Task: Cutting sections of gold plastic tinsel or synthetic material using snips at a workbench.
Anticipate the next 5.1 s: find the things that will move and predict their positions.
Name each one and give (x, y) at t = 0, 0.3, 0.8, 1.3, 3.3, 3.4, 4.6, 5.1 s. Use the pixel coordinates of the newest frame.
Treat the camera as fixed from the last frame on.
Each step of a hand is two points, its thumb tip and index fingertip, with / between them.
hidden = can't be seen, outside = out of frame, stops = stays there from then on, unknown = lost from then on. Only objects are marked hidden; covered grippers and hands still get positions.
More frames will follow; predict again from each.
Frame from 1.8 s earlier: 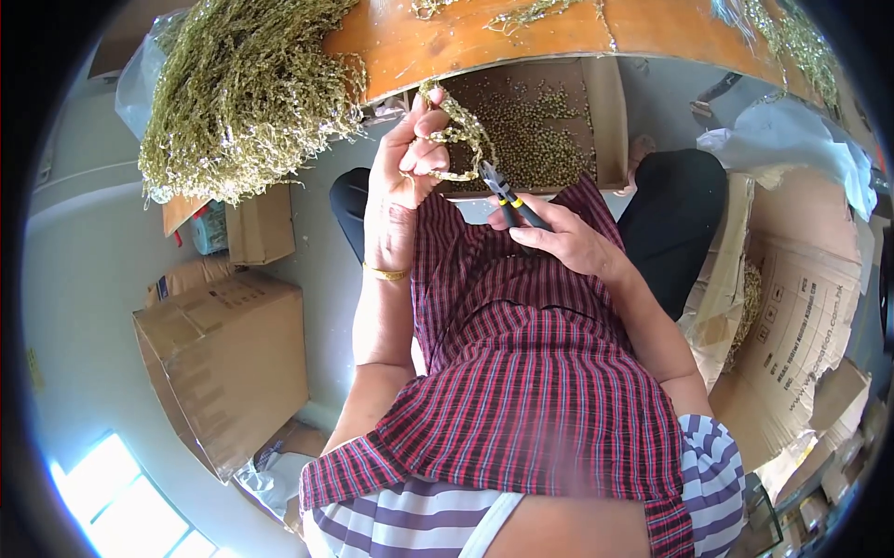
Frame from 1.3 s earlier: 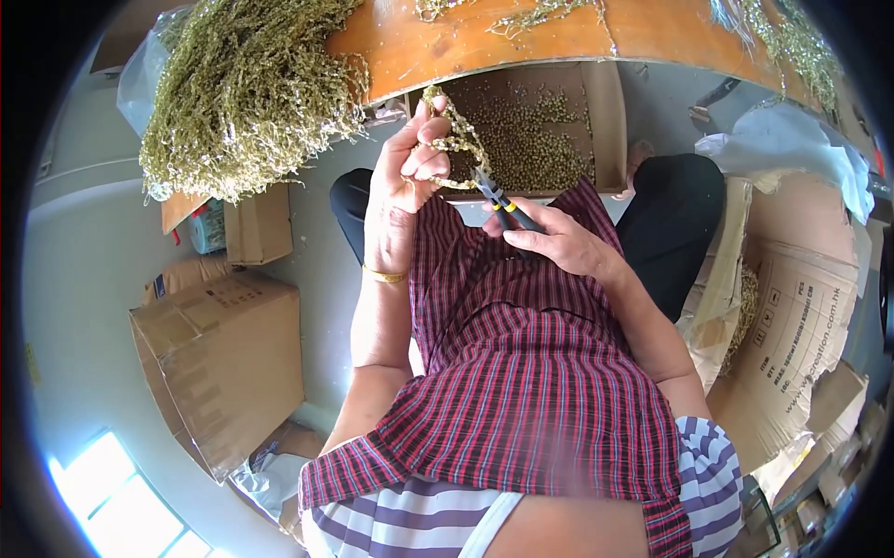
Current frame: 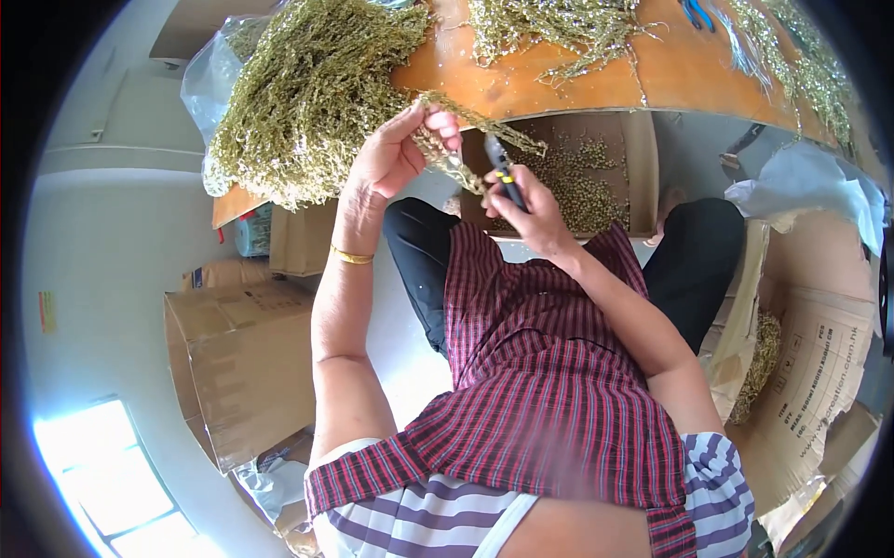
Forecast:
black and yellow snips: (506, 177) (554, 177) (491, 106) (646, 92) (557, 36) (553, 41) (604, 59) (564, 153)
bunch of gold tinsel strands: (454, 139) (452, 135) (465, 115) outside hidden hidden hidden hidden
bunch of gold tinsel strands: hidden hidden hidden hidden hidden hidden (472, 178) (525, 172)
left hand: (417, 104)/(441, 108) (409, 97)/(433, 99) (453, 112)/(454, 139) outside (502, 83)/(508, 72) (496, 83)/(500, 72) (441, 144)/(452, 129) (511, 157)/(519, 145)
right hand: (495, 198)/(491, 184) (542, 197)/(538, 180) (477, 133)/(489, 103) (630, 89)/(625, 76) (553, 53)/(562, 35) (552, 59)/(560, 40) (605, 86)/(610, 62) (556, 176)/(559, 149)

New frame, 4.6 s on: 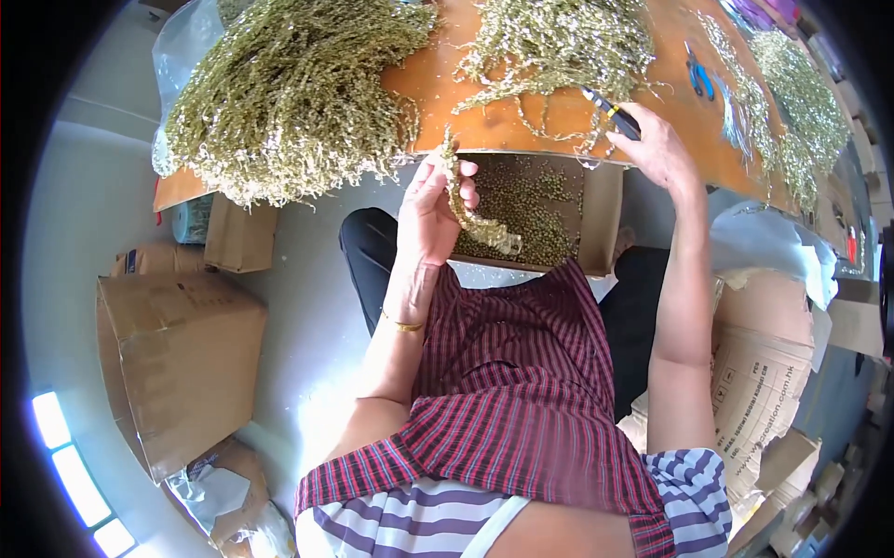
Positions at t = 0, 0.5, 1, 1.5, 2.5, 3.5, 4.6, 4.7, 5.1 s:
black and yellow snips: (613, 112) (557, 198) (554, 236) (524, 239) (513, 237) (537, 211) (569, 212) (563, 215) (581, 209)
bunch of gold tinsel strands: (462, 209) (518, 212) (501, 256) (479, 255) (472, 249) (510, 234) (529, 244) stops
left hand: (436, 166)/(450, 151) (508, 195)/(516, 183) (507, 212)/(524, 217) (500, 220)/(504, 225) (491, 217)/(493, 219) (507, 219)/(507, 215) (515, 213)/(528, 213) (526, 218)/(547, 223) (540, 245)/(547, 235)
right hand: (608, 138)/(617, 114) (546, 220)/(551, 193) (554, 254)/(562, 219) (525, 254)/(532, 246) (506, 248)/(515, 243) (514, 224)/(525, 209) (544, 226)/(552, 202) (546, 225)/(553, 201) (556, 223)/(563, 197)

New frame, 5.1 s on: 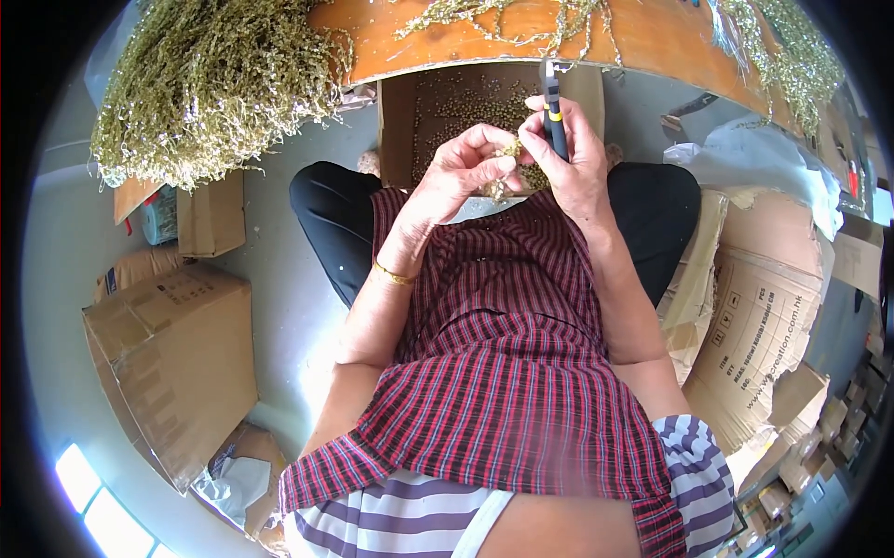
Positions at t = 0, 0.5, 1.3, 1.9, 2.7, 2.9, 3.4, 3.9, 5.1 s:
black and yellow snips: (555, 116) (555, 165) (547, 180) (545, 193) (545, 190) (542, 180) (548, 188) (541, 175) (541, 162)
bunch of gold tinsel strands: (504, 165) (488, 206) (495, 181) (499, 178) (490, 240) (410, 153) (479, 236) (409, 144) (503, 168)
left hand: (510, 162)/(518, 150) (492, 149)/(511, 150) (487, 138)/(516, 163) (505, 187)/(504, 190) (486, 174)/(516, 194) (497, 168)/(497, 152) (486, 163)/(518, 190) (503, 156)/(501, 143) (506, 142)/(511, 130)
right hand: (527, 135)/(531, 104) (556, 181)/(556, 142) (548, 194)/(549, 165) (544, 214)/(542, 184) (537, 211)/(530, 181) (538, 203)/(536, 177) (542, 208)/(536, 180) (533, 202)/(535, 179) (533, 183)/(527, 160)

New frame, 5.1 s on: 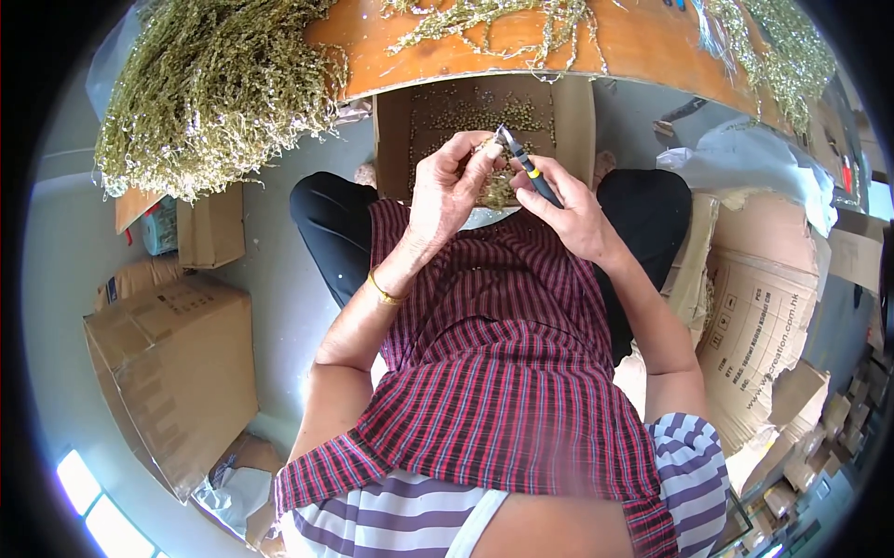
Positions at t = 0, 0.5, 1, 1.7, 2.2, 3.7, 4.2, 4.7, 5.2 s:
black and yellow snips: (532, 172) (534, 177) (535, 174) (507, 173) (516, 173) (523, 173) (520, 177) (525, 139) (531, 136)
bunch of gold tinsel strands: (494, 179) (492, 154) (483, 164) (466, 145) (495, 176) (486, 160) (472, 165) (497, 161) (502, 189)
left hand: (497, 153)/(502, 141) (492, 156)/(491, 140) (488, 155)/(485, 141) (458, 134)/(455, 138) (481, 143)/(492, 145) (483, 151)/(485, 147) (478, 159)/(475, 148) (494, 156)/(492, 156) (501, 162)/(504, 155)
right hand: (524, 193)/(519, 170) (529, 199)/(538, 170) (546, 192)/(545, 166) (511, 195)/(514, 170) (520, 185)/(523, 159) (521, 192)/(521, 175) (518, 197)/(517, 178) (506, 153)/(515, 132) (513, 155)/(512, 142)

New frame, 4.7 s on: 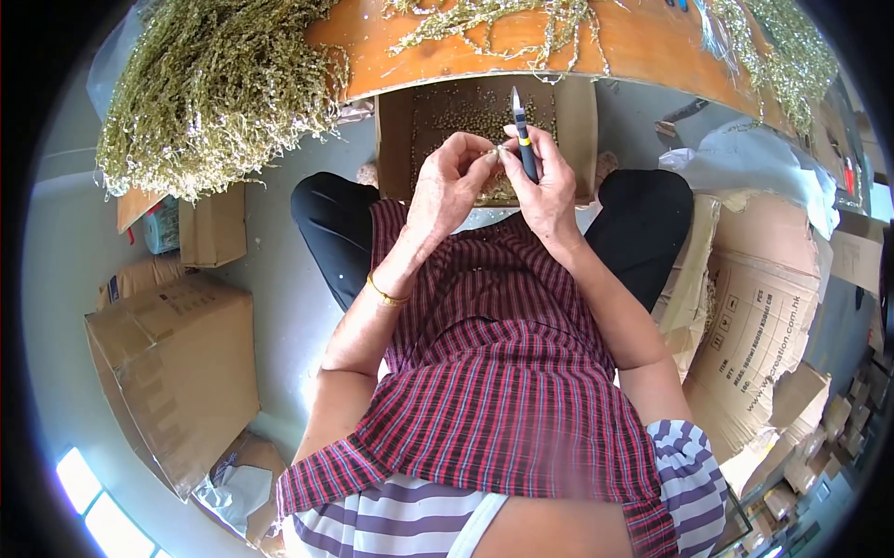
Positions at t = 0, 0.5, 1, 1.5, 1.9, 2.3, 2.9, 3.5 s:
black and yellow snips: (524, 139) (531, 137) (525, 140) (542, 127) (533, 119) (519, 119) (538, 96) (534, 130)
bunch of gold tinsel strands: (496, 162) (501, 190) (498, 191) (513, 161) (496, 149) (486, 132) (498, 130) (503, 150)
left hand: (493, 157)/(491, 157) (500, 163)/(503, 155) (492, 151)/(496, 155) (510, 166)/(511, 158) (491, 125)/(495, 122) (469, 95)/(481, 101) (454, 113)/(446, 129) (464, 128)/(470, 137)
right hand: (505, 154)/(514, 133) (512, 156)/(511, 143) (508, 159)/(505, 144) (522, 145)/(521, 127) (511, 139)/(511, 121) (492, 147)/(496, 126) (525, 118)/(540, 98) (523, 160)/(530, 134)

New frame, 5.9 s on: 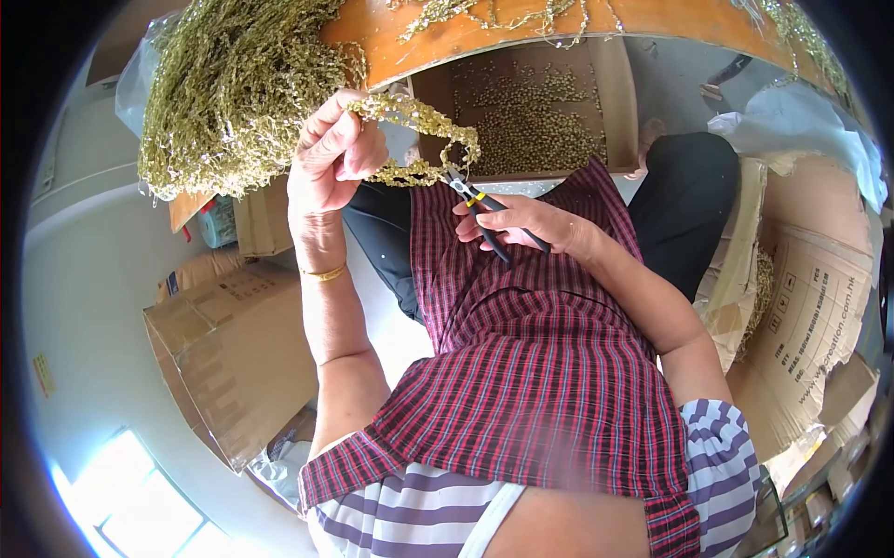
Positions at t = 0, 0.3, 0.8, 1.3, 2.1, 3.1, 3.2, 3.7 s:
black and yellow snips: (476, 199) (479, 195) (510, 167) (469, 218) (472, 194) (502, 113) (531, 105) hidden
bunch of gold tinsel strands: (433, 126) (421, 136) (416, 129) (417, 136) (434, 157) (452, 135) (438, 151) hidden
left hand: (336, 120)/(365, 94) (334, 135)/(365, 115) (334, 130)/(351, 130) (329, 138)/(359, 118) (387, 158)/(412, 159) (393, 168)/(413, 146) (372, 200)/(395, 168) (123, 92)/(138, 86)
right hand: (481, 217)/(461, 215) (483, 212)/(464, 206) (506, 184)/(494, 175) (479, 242)/(457, 230) (476, 214)/(471, 195) (495, 147)/(479, 132) (532, 142)/(503, 122) unknown

